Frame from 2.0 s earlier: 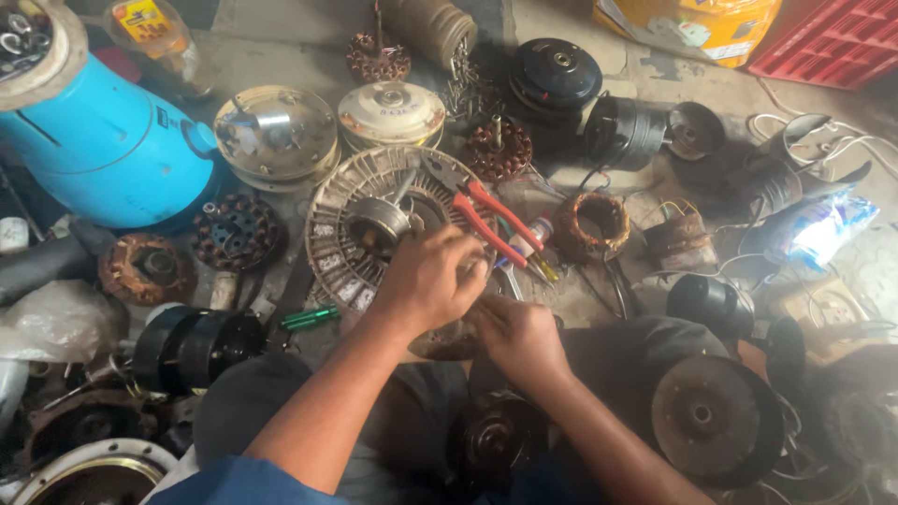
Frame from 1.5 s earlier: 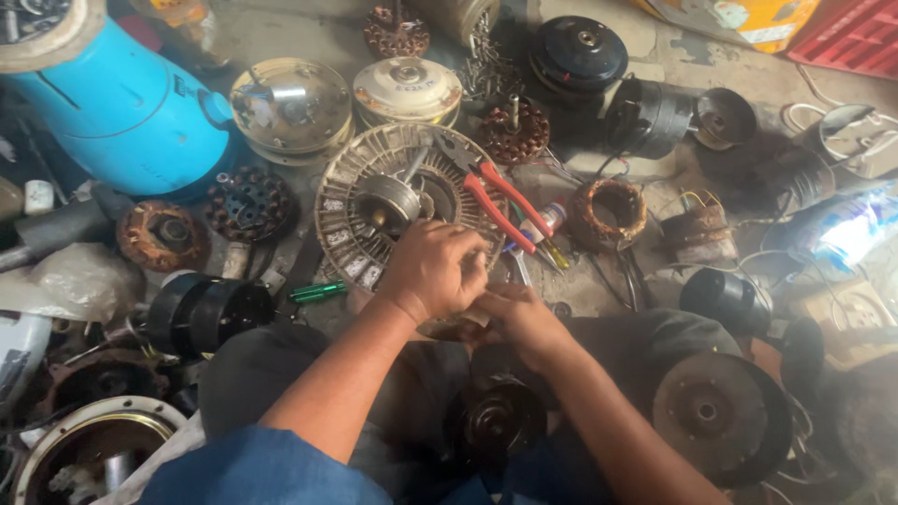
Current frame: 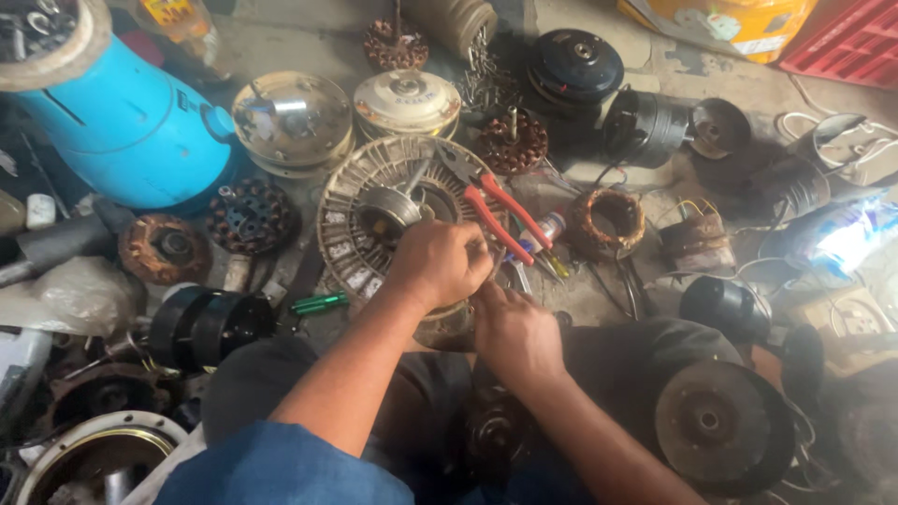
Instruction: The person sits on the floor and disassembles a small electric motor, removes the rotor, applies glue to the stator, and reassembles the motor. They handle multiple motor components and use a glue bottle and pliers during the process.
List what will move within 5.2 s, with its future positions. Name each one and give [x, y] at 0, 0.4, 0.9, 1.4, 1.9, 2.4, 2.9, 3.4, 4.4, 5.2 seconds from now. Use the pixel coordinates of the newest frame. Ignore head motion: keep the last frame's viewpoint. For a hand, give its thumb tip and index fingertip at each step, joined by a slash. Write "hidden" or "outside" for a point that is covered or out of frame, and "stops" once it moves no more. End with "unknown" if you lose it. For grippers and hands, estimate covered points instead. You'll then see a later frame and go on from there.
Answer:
left hand: [489, 250]/[480, 245] [491, 254]/[481, 250] [483, 260]/[481, 252] [471, 267]/[474, 251] [488, 255]/[479, 252] [481, 266]/[476, 261] [476, 258]/[470, 256] [477, 259]/[471, 258] [480, 259]/[472, 253] [495, 253]/[487, 245]
right hand: [487, 308]/[495, 302] [486, 309]/[489, 302] [504, 315]/[491, 341] [480, 316]/[476, 338] [509, 325]/[510, 318] [507, 332]/[501, 348] [517, 338]/[523, 308] [515, 334]/[516, 322] [499, 326]/[506, 322] [501, 305]/[509, 308]

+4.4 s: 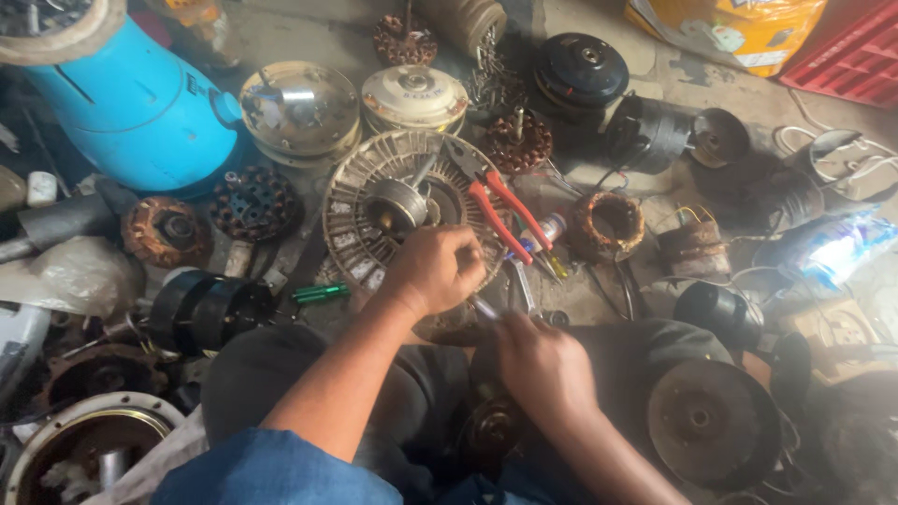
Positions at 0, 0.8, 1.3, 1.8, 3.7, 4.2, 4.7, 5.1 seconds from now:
right hand: [497, 329]/[504, 325] [500, 308]/[507, 311] [493, 305]/[491, 333] [507, 328]/[516, 328] [547, 343]/[556, 340] [577, 356]/[584, 353] [573, 330]/[581, 330] [482, 327]/[491, 322]

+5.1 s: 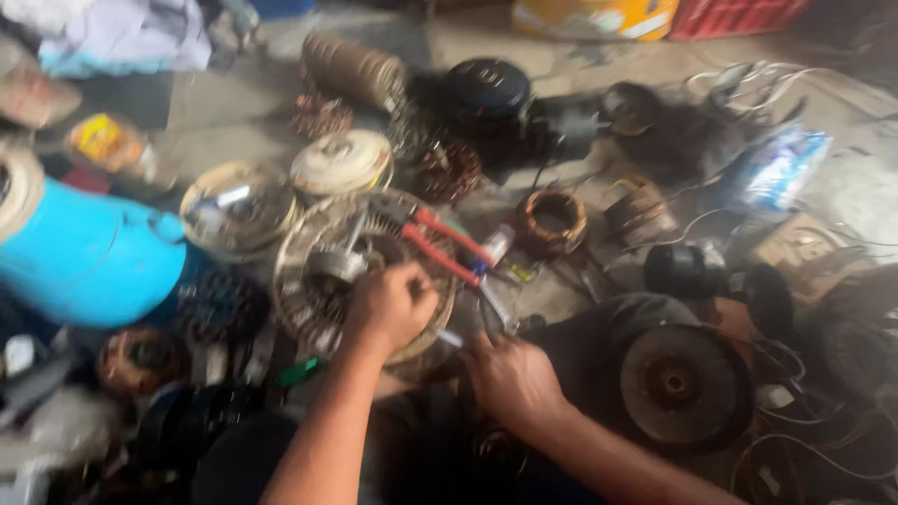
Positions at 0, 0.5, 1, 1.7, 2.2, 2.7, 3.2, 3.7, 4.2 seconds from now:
metal rotor with shaft: [421, 316] [418, 310] [416, 316] [416, 322] [410, 310] [468, 380] [485, 458] [530, 436] [770, 446]
black motor end cover with small yellow label: [683, 386] [683, 386] [683, 386] [683, 386] [683, 386] [683, 386] [683, 386] [683, 386] [654, 403]
left hand: [429, 289]/[424, 289] [428, 287]/[422, 286] [430, 292]/[422, 290] [433, 286]/[422, 283] [423, 277]/[419, 278] [452, 323]/[472, 336] [459, 375]/[509, 391] [486, 377]/[512, 381] [647, 434]/[590, 384]
right hand: [462, 363]/[469, 355] [449, 346]/[463, 350] [433, 322]/[428, 350] [453, 353]/[464, 352] [508, 384]/[510, 370] [499, 351]/[493, 338] [545, 340]/[514, 349] [589, 442]/[554, 376] [865, 468]/[753, 399]

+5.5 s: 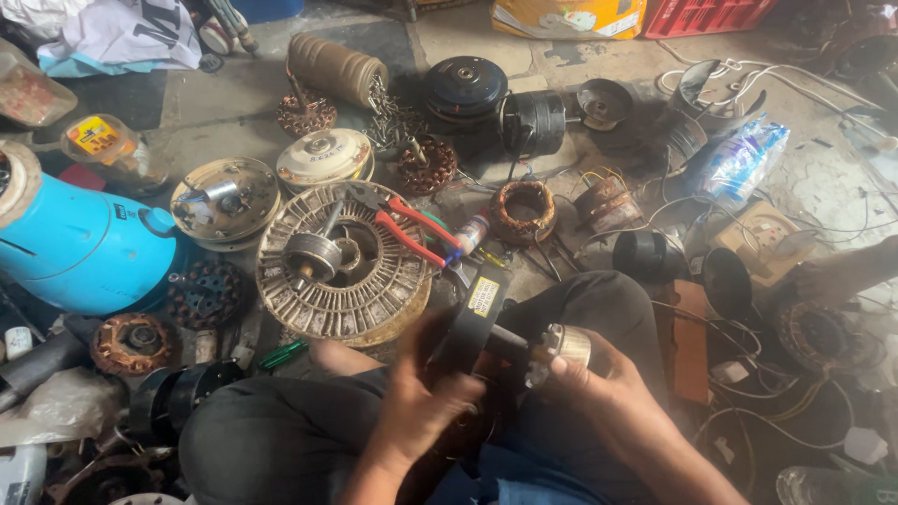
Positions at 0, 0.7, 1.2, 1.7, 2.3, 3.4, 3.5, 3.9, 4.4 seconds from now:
metal rotor with shaft: [561, 356] [510, 387] [486, 377] [484, 357] [498, 328] hidden hidden [448, 342] [431, 359]
black motor end cover with small yellow label: [470, 325] [433, 352] [436, 344] [458, 336] [465, 323] [465, 342] [462, 339] [408, 335] [393, 351]
left hand: [477, 379]/[446, 310] [392, 341]/[441, 301] [398, 338]/[435, 300] [426, 332]/[470, 303] [423, 401]/[399, 309] [480, 417]/[456, 329] [474, 407]/[450, 323] [354, 353]/[399, 301] [368, 378]/[412, 326]
right hand: [556, 363]/[551, 331] [517, 365]/[496, 352] [495, 354]/[466, 366] [492, 334]/[472, 342] [498, 376]/[501, 292] [499, 400]/[494, 312] [499, 396]/[493, 305] [442, 389]/[454, 285] [430, 405]/[433, 301]

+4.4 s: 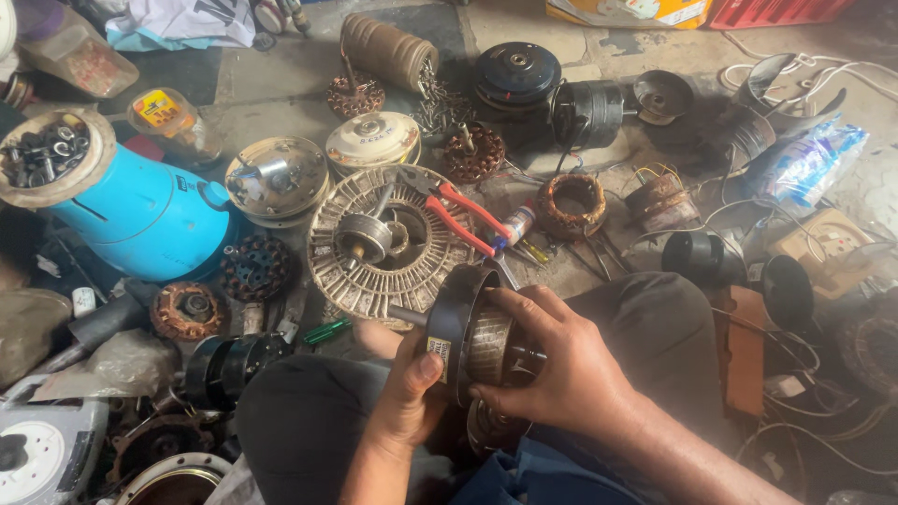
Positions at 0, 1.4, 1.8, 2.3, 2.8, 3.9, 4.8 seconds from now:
metal rotor with shaft: [488, 346] [612, 355] [655, 340] [671, 337] [663, 329] [671, 326] [674, 346]
black motor end cover with small yellow label: [455, 335] [297, 334] [346, 332] [405, 292] [441, 276] [410, 263] [434, 273]
black motor end cover with white and red label: [494, 422] [494, 422] [494, 422] [494, 422] [494, 422] [494, 422] [446, 372]
left hand: [427, 359]/[465, 313] [210, 356]/[264, 295] [290, 355]/[315, 301] [321, 314]/[386, 267] [485, 323]/[433, 280] [444, 317]/[413, 269] [362, 339]/[402, 318]
right hand: [484, 392]/[494, 289] [635, 375]/[603, 317] [701, 338]/[650, 318] [726, 323]/[662, 312] [725, 322]/[665, 305] [734, 307]/[660, 303] [733, 334]/[662, 318]

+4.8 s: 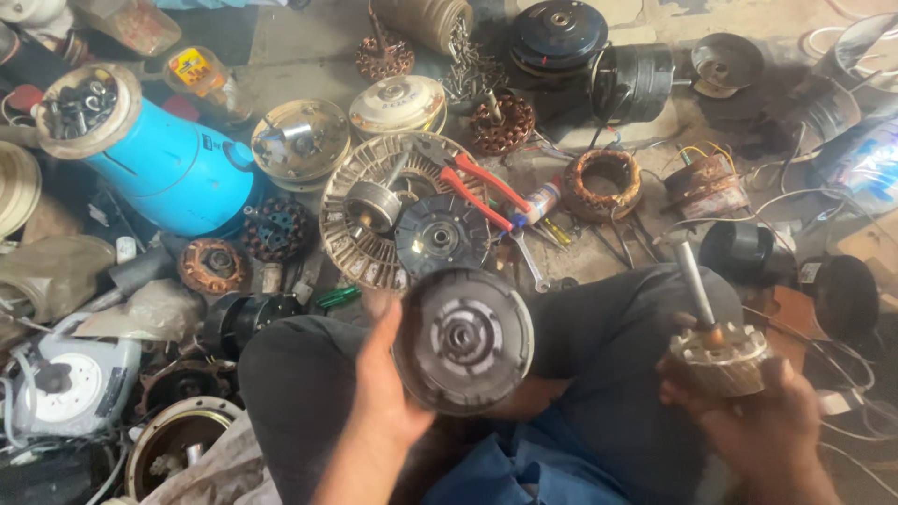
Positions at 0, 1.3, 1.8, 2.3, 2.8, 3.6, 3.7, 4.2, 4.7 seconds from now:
metal rotor with shaft: [718, 359] [586, 352] [577, 359] [573, 347] [576, 353] [611, 340] [611, 342] [606, 342] [600, 338]
black motor end cover with white and red label: [463, 341] [528, 339] [527, 354] [538, 347] [545, 350] [576, 343] [577, 345] [570, 347] [562, 345]
left hand: [390, 302]/[432, 288] [497, 334]/[529, 302] [490, 341]/[523, 316] [522, 346]/[528, 296] [528, 349]/[534, 299] [599, 443]/[531, 269] [592, 435]/[535, 268] [586, 433]/[532, 277] [569, 430]/[520, 283]
right hand: [789, 354]/[710, 328] [567, 403]/[607, 301] [564, 407]/[593, 314] [561, 389]/[587, 317] [566, 383]/[588, 322] [630, 378]/[607, 308] [631, 376]/[607, 309] [622, 375]/[605, 312] [610, 374]/[603, 307]

